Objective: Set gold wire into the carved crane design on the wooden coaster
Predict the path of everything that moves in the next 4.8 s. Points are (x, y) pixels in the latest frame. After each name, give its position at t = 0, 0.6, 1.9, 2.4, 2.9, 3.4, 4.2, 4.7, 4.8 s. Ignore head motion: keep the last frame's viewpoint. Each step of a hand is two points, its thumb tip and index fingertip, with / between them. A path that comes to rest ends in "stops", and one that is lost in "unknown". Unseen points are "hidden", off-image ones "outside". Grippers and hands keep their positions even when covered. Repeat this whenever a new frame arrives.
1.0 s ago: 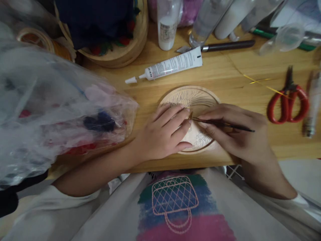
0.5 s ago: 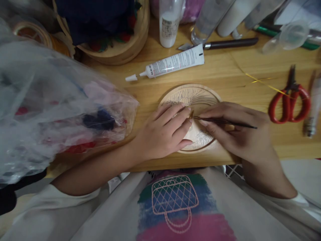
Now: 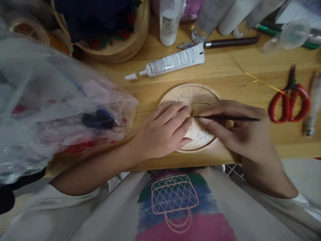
thin black tweezers: (227, 118) (230, 115) (226, 120) (228, 117) (229, 118) (224, 124) (235, 120) (226, 123) (226, 123)
left hand: (191, 138)/(190, 121) (189, 137)/(190, 121) (187, 135)/(190, 121) (187, 134)/(189, 121) (186, 132)/(189, 121) stops
right hand: (202, 121)/(200, 118) (203, 120)/(203, 117) (203, 122)/(199, 119) (203, 121)/(201, 119) (204, 122)/(201, 118) (202, 124)/(199, 122) (209, 118)/(207, 115) (203, 123)/(200, 121) (204, 123)/(200, 120)

